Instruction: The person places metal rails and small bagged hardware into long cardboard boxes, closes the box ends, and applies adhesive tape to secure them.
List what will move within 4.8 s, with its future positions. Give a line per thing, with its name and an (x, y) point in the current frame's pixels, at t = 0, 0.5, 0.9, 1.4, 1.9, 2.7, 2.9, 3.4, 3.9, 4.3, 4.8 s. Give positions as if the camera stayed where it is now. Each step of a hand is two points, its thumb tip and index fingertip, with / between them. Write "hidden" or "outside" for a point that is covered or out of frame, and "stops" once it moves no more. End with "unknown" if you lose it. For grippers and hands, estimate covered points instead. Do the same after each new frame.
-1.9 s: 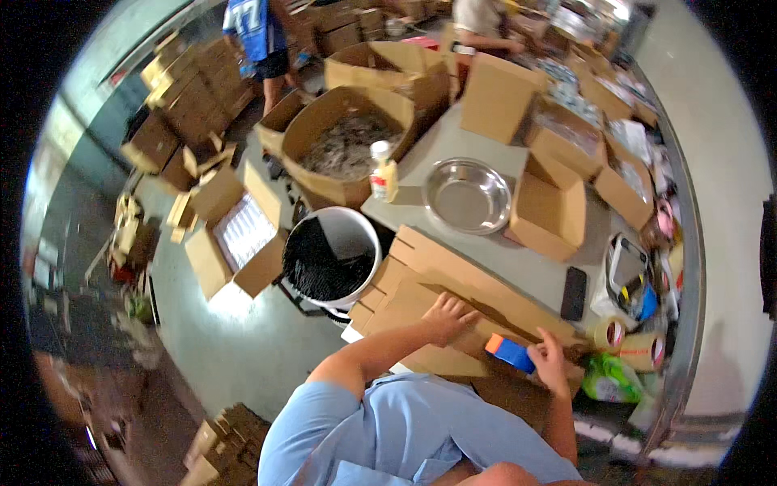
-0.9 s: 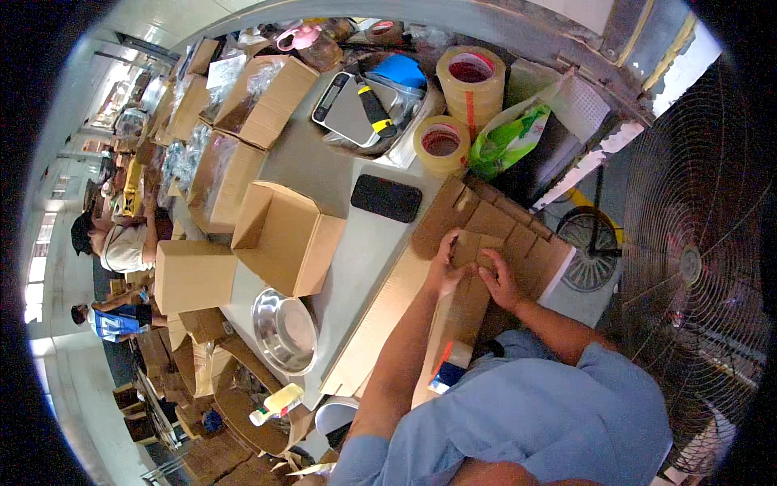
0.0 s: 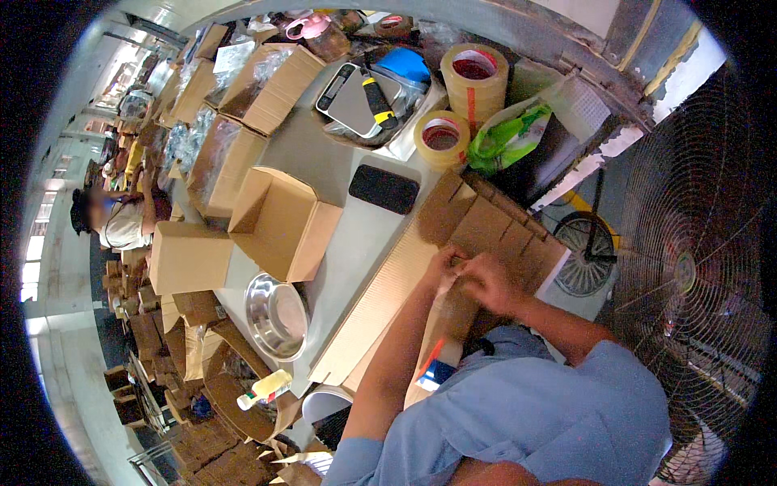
long narrow cardboard box: (449, 318) (445, 343) (453, 338) (457, 330) (446, 324) (429, 331) (428, 331) (428, 395) (498, 409) (578, 465) outside
orange and blue tape dispenser: (436, 367) (470, 294) (493, 234) (484, 261) (505, 213) (511, 252) stops
left hand: (470, 265)/(462, 256) (469, 271)/(470, 273) (473, 270)/(470, 269) (491, 285)/(477, 268) (507, 263)/(487, 237) (388, 418)/(394, 413) (392, 420)/(399, 410) (342, 440)/(351, 430) (400, 394)/(412, 379) (531, 417)/(531, 405) outside
right hand: (464, 289)/(465, 270) (480, 289)/(474, 278) (498, 234)/(503, 214) (472, 250)/(492, 232) (514, 235)/(517, 222) (444, 249)/(451, 234) (448, 236)/(449, 245) (507, 338)/(498, 329) (590, 434)/(576, 425) outside outside

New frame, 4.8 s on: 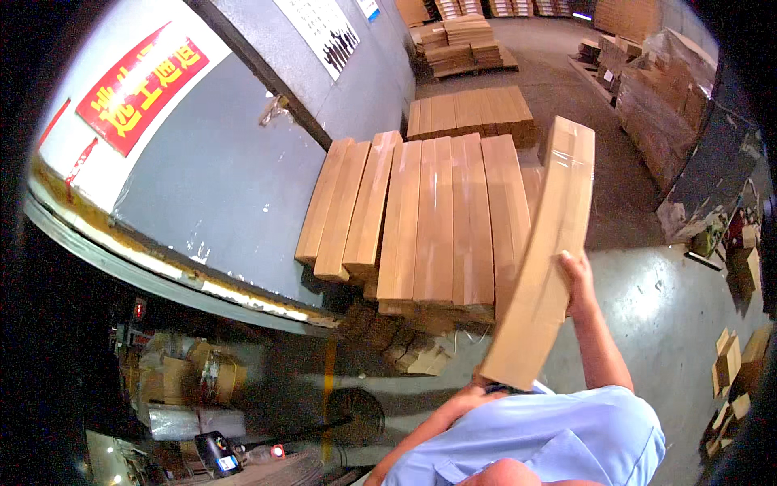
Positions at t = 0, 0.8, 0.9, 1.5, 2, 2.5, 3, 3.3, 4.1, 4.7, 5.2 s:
long narrow cardboard box: (549, 255) (543, 231) (531, 229) hidden hidden hidden hidden hidden hidden hidden hidden
left hand: (503, 393)/(497, 373) (448, 438)/(443, 441) (458, 450)/(454, 454) outside outside outside outside outside outside outside outside
right hand: (565, 259)/(565, 243) (554, 211)/(563, 200) (519, 178)/(526, 166) (400, 472)/(390, 473) outside outside outside outside outside outside outside

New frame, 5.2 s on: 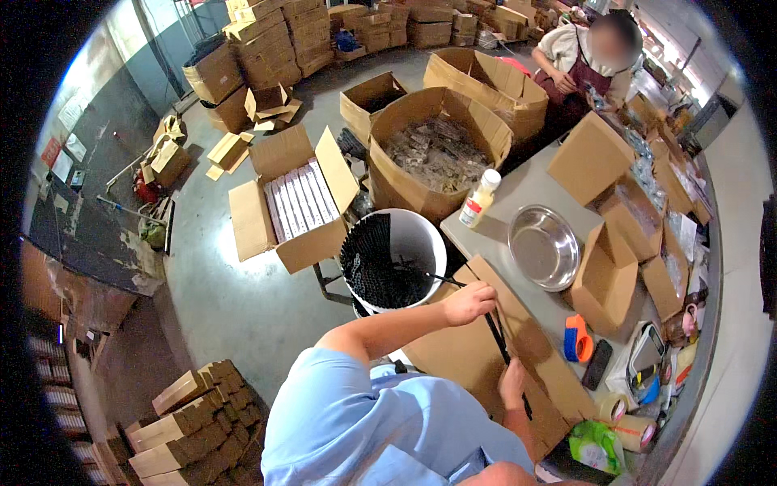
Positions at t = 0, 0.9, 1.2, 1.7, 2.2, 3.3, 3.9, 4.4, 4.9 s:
bunch of black metal rods: (500, 344) (480, 354) (487, 351) (488, 347) (493, 352) (500, 356) stops
white metal slide rail: hidden hidden hidden (406, 252) (491, 331) (498, 340) stops
clear bag of black parts: hidden hidden hidden hidden hidden (543, 242) (562, 223) (577, 322) (529, 386)
clear bag of black parts: hidden hidden hidden hidden hidden (527, 249) (537, 226) (512, 318) (496, 358)
left hand: (482, 311)/(489, 306) (328, 206)/(328, 215) (316, 204)/(322, 214) (394, 300)/(390, 281) (459, 314)/(469, 298) (527, 278)/(531, 252) (524, 239)/(522, 226) (503, 321)/(507, 317) (487, 366)/(491, 350)
right hand: (508, 366)/(511, 360) (477, 371)/(502, 366) (491, 362)/(513, 356) (511, 385)/(538, 386) (513, 385)/(534, 384) (536, 248)/(548, 235) (563, 229)/(568, 221) (587, 322)/(593, 317) (530, 391)/(539, 391)

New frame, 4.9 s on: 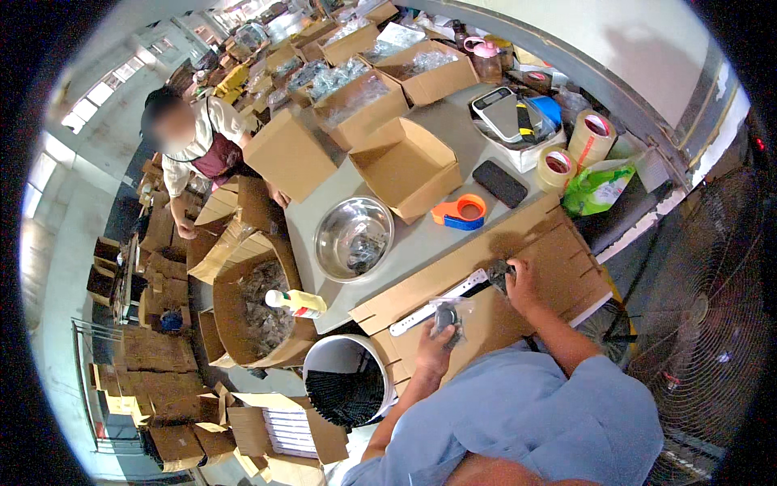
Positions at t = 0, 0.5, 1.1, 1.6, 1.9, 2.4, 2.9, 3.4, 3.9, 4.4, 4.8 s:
clear bag of black parts: (447, 320) (459, 321) (530, 263) (512, 266) (524, 266) stops
clear bag of dark hardware: (363, 253) (363, 253) (363, 253) (353, 248) (414, 283) (543, 242) (543, 251) stops
small bag of silver hardware: hidden hidden hidden (369, 232) (369, 232) (369, 232) (369, 233) (459, 319) (483, 321) (480, 340) (481, 334)
flat slotted cardboard box blank: (483, 295) (483, 295) (483, 295) (483, 295) (483, 295) (483, 295) (483, 295) (483, 295) (483, 295) (483, 295) (468, 287)
left hand: (454, 329)/(443, 317) (463, 333)/(437, 319) (385, 269)/(376, 262) (362, 252)/(342, 238) (393, 268)/(416, 265) (375, 239)/(364, 232) (354, 240)/(351, 241) (456, 318)/(460, 301) (455, 376)/(457, 341) (456, 363)/(464, 332) (458, 353)/(461, 321)
right hand: (505, 274)/(507, 265) (458, 310)/(446, 309) (531, 246)/(536, 250) (517, 251)/(523, 241) (436, 304)/(431, 262) (530, 249)/(545, 228) (501, 284)/(504, 252) (470, 312)/(472, 291) (486, 329)/(470, 310) (496, 350)/(474, 318) (503, 330)/(479, 309)

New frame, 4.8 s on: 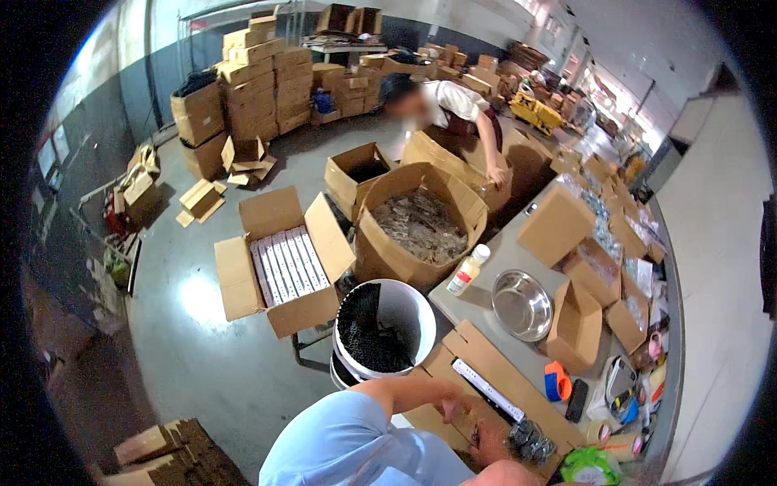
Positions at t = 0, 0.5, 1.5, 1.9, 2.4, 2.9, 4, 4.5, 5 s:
small bag of silver hardware: (478, 435) (483, 430) (485, 423) (482, 419) (484, 422) (480, 423) (467, 427) stops
bunch of black metal hooks: hidden hidden hidden hidden hidden (527, 305) (527, 305) (514, 304) (510, 310)
left hand: (440, 422)/(463, 413) (461, 413)/(460, 404) (442, 402)/(451, 399) (441, 402)/(446, 397) (441, 403)/(450, 399) (440, 408)/(450, 403) (430, 418)/(447, 409) (499, 310)/(496, 297) (494, 309)/(492, 302)
right hand: (468, 449)/(479, 424) (478, 433)/(486, 425) (467, 426)/(475, 415) (465, 426)/(474, 415) (468, 427)/(475, 418) (465, 430)/(472, 421) (451, 439)/(468, 420) (450, 440)/(464, 420) (447, 438)/(461, 418)

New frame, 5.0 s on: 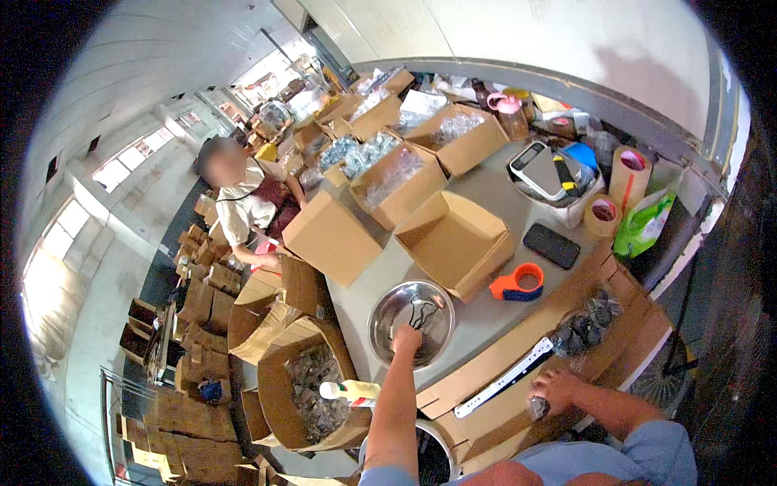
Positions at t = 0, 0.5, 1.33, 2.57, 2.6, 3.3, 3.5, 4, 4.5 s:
bunch of black metal hooks: (420, 317) (425, 396) (529, 431) (507, 438) (503, 439) (511, 423) stops
left hand: (418, 331)/(411, 329) (437, 399)/(442, 399) (548, 427)/(538, 416) (532, 413)/(529, 406) (531, 414)/(529, 406) (534, 413)/(534, 415) (535, 409)/(534, 410) (531, 401)/(529, 401) (527, 415)/(526, 413)
right hand: (548, 417)/(531, 396) (540, 422)/(527, 403) (535, 399)/(528, 413) (523, 396)/(524, 399) (525, 396)/(527, 399) (513, 410)/(516, 414) (512, 405)/(514, 409) (510, 392)/(512, 395) (519, 393)/(521, 395)

